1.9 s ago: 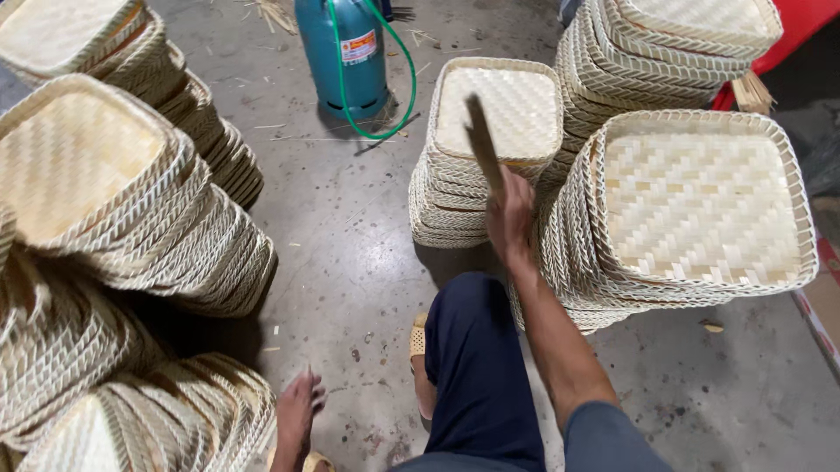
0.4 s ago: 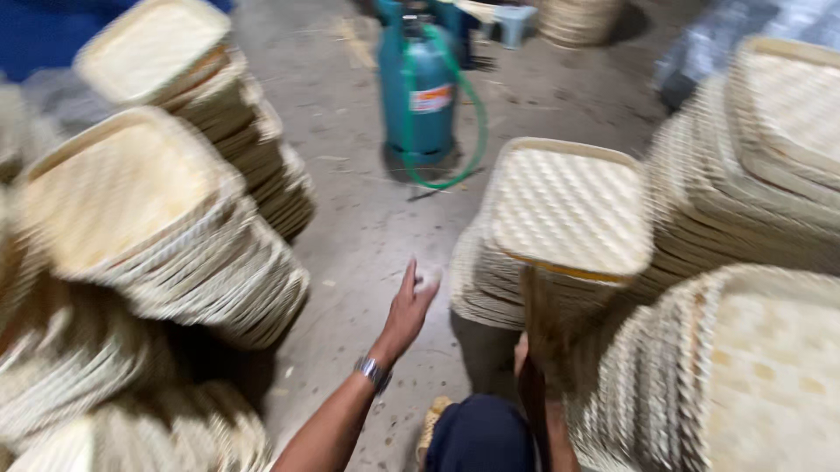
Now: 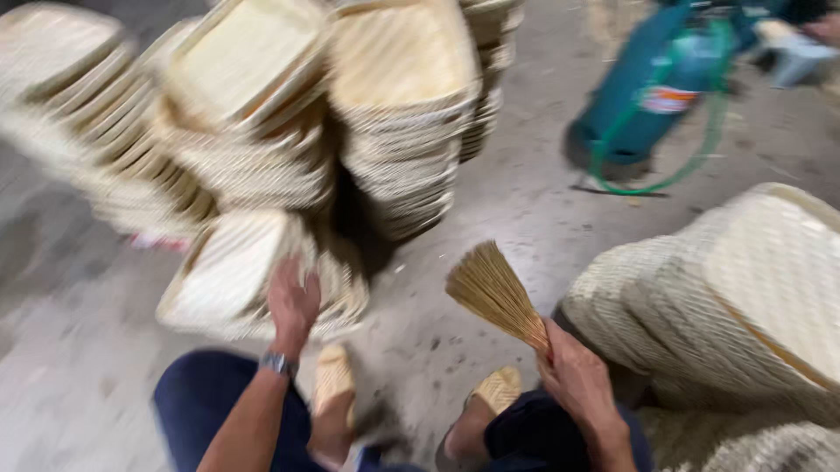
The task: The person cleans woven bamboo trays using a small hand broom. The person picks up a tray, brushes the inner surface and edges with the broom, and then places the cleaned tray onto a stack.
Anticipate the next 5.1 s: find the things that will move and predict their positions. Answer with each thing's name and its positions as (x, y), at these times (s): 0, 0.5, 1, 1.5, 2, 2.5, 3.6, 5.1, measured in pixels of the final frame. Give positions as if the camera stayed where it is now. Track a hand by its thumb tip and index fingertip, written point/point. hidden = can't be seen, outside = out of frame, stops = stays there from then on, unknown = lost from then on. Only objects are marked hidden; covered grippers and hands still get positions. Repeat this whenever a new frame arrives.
small straw hand broom: (505, 304) (474, 307) (543, 276) (530, 269) (408, 364) (453, 242) (455, 305) (359, 322)
square woven bamboo tray: (227, 270) (214, 259) (400, 300) (412, 352) (378, 288) (361, 282) (424, 312) (377, 260)
left hand: (315, 274)/(302, 256) (266, 281)/(259, 282) (391, 407)/(407, 375) (336, 309)/(356, 305) (322, 291)/(333, 285) (295, 284)/(311, 288) (438, 309)/(435, 300) (308, 281)/(319, 271)
right hand: (544, 362)/(547, 327) (514, 347)/(522, 334) (488, 311)/(492, 319) (499, 323)/(514, 314) (437, 371)/(447, 366) (481, 322)/(478, 316) (432, 359)/(456, 352) (404, 386)/(392, 363)

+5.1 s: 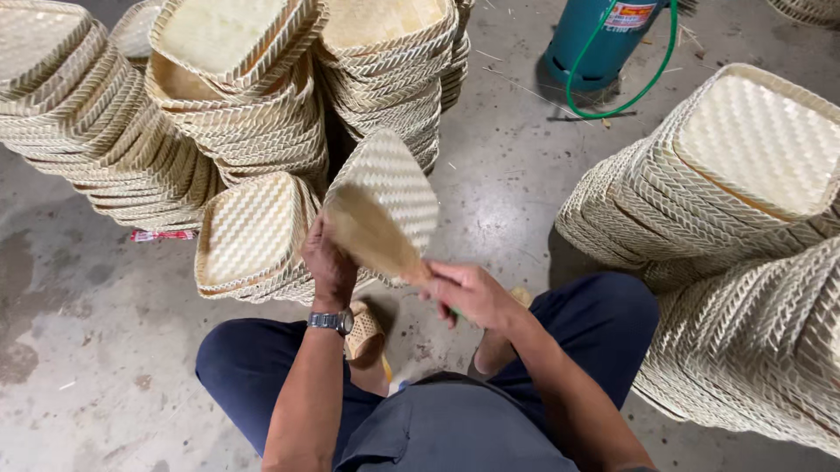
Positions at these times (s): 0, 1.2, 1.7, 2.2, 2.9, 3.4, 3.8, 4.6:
small straw hand broom: (385, 245) (544, 179) (449, 256) (465, 245) (724, 143) (733, 143) (528, 200) (529, 136)
square woven bamboo tray: (383, 199) (387, 207) (441, 196) (508, 159) (762, 137) (761, 152) stops
square woven bamboo tray: (226, 29) (226, 29) (226, 29) (226, 29) (226, 29) (226, 29) (226, 29) (347, 106)
left hand: (328, 224)/(335, 214) (424, 268)/(427, 261) (417, 303)/(441, 285) (393, 271)/(394, 261) (405, 324)/(410, 301) (409, 323)/(417, 299) (304, 162)/(287, 144) (380, 212)/(391, 196)
right hand: (436, 288)/(420, 277) (518, 236)/(517, 233) (505, 267)/(497, 235) (541, 234)/(546, 233) (746, 176)/(752, 198) (729, 198)/(747, 188) (527, 243)/(540, 247) (477, 193)/(477, 188)

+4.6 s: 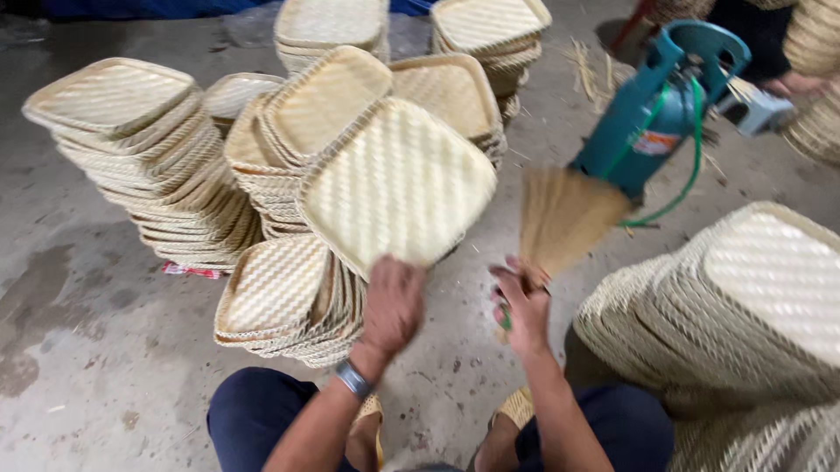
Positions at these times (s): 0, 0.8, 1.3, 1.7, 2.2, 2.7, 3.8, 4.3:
small straw hand broom: (558, 229) (516, 254) (431, 324) (448, 283) (459, 257) (526, 273) (509, 288) (467, 274)
square woven bamboo tray: (398, 187) (444, 319) (409, 290) (413, 278) (418, 295) (431, 336) (401, 302) (395, 287)
left hand: (409, 281)/(421, 268) (381, 309)/(392, 306) (361, 299)/(365, 286) (360, 298)/(360, 281) (367, 290)/(364, 273) (377, 285)/(376, 271) (390, 300)/(398, 287) (363, 292)/(366, 279)
right hand: (503, 276)/(503, 270) (519, 314)/(524, 296) (495, 341)/(490, 341) (482, 330)/(475, 313) (511, 302)/(501, 285) (502, 333)/(507, 331) (548, 336)/(546, 308) (483, 334)/(483, 326)

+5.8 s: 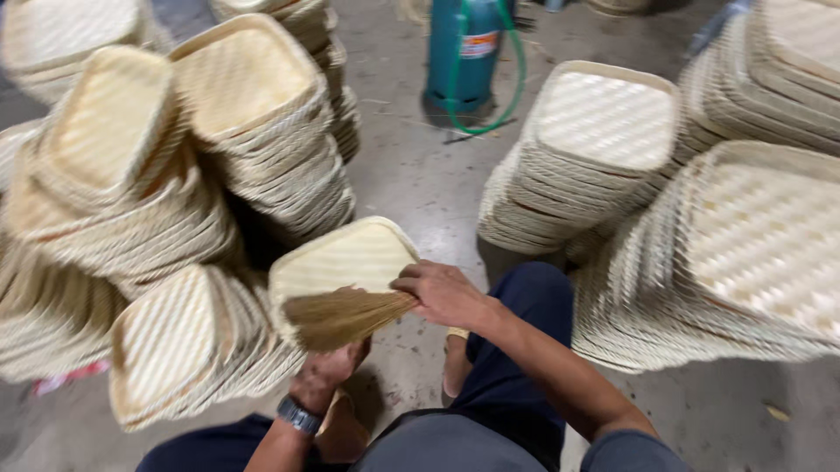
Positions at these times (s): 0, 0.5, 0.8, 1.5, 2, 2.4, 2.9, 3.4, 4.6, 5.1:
small straw hand broom: (352, 315) (488, 161) (569, 113) (529, 121) (522, 136) (523, 139) (437, 207) (405, 213) (295, 300) (331, 304)
square woven bamboo tray: (344, 273) (499, 96) (586, 88) (599, 109) (600, 111) (599, 124) stops
square woven bamboo tray: (105, 123) (105, 123) (105, 123) (105, 123) (105, 123) (105, 123) (105, 123) (162, 137) (339, 257) (288, 254)
left hand: (370, 327)/(362, 293) (339, 338)/(331, 309) (353, 372)/(350, 346) (367, 371)/(366, 341) (364, 374)/(362, 349) (367, 371)/(363, 348) (236, 257)/(228, 241) (183, 202)/(196, 201) (261, 292)/(264, 279) (229, 303)/(227, 285)
right hand: (407, 303)/(393, 285) (540, 150)/(540, 163) (602, 127)/(609, 141) (565, 152)/(565, 146) (570, 136)/(569, 150) (571, 144)/(563, 148) (456, 241)/(472, 243) (397, 255)/(407, 257) (349, 308)/(347, 304) (374, 308)/(371, 306)

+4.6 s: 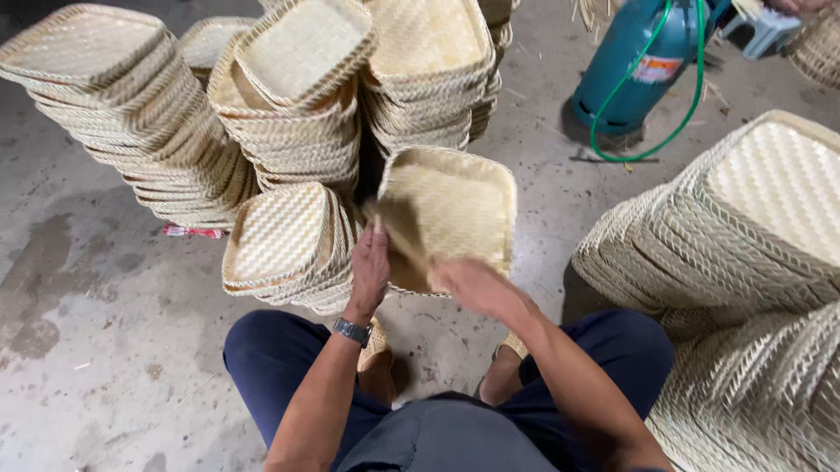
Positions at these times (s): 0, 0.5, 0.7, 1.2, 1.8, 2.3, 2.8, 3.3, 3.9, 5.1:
small straw hand broom: (407, 244) (435, 260) (433, 224) (547, 174) (514, 220) (525, 222) (472, 215) (423, 281) (373, 283) (518, 184)
square woven bamboo tray: (446, 220) (404, 200) (422, 222) (437, 252) (444, 238) (404, 246) (394, 225) (390, 192) (369, 192) (447, 264)
left hand: (380, 225)/(381, 215) (352, 224)/(353, 208) (365, 236)/(364, 217) (355, 228)/(353, 215) (443, 237)/(451, 232) (385, 251)/(393, 249) (365, 243)/(374, 233) (341, 216)/(352, 211) (345, 221)/(349, 209) (379, 250)/(390, 257)
right hand: (452, 271)/(449, 266) (474, 280)/(469, 278) (464, 237)/(459, 228) (517, 229)/(518, 231) (509, 268)/(511, 263) (545, 258)/(541, 235) (489, 261)/(488, 240) (486, 292)/(471, 276) (437, 319)/(425, 302) (526, 230)/(538, 215)

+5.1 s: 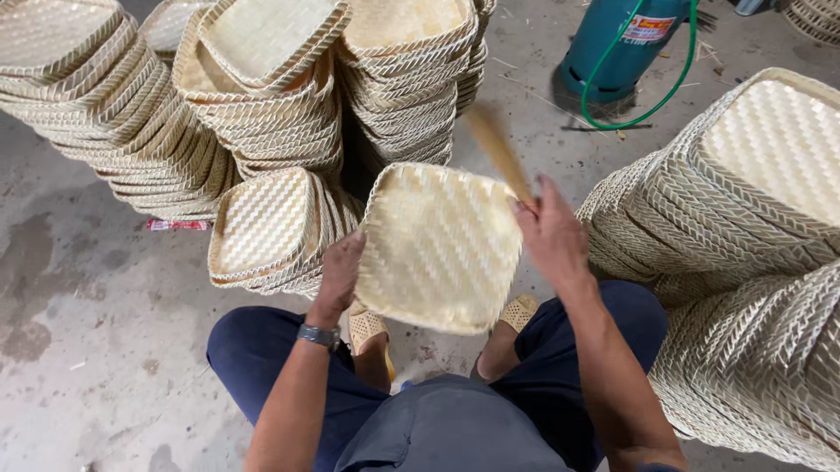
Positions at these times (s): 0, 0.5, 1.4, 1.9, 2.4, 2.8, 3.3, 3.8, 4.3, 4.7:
small straw hand broom: (503, 160) (474, 182) (409, 255) (414, 274) (573, 158) (734, 125) (734, 159) (688, 117) (641, 120) (669, 140)
square woven bamboo tray: (437, 246) (414, 228) (428, 202) (450, 233) (640, 71) (805, 73) (790, 125) (761, 116) (753, 121) (785, 115)
left hand: (365, 236)/(377, 243) (350, 223)/(358, 232) (400, 256)/(396, 247) (419, 276)/(422, 284) (419, 297)/(422, 295) stops
right hand: (512, 208)/(524, 191) (518, 226)/(515, 210) (441, 282)/(440, 256) (473, 274)/(474, 270) (650, 162)/(650, 165) (799, 143)/(797, 165) (805, 185)/(796, 198) (730, 172)/(721, 172) (699, 151)/(695, 152) (748, 154)/(735, 169)

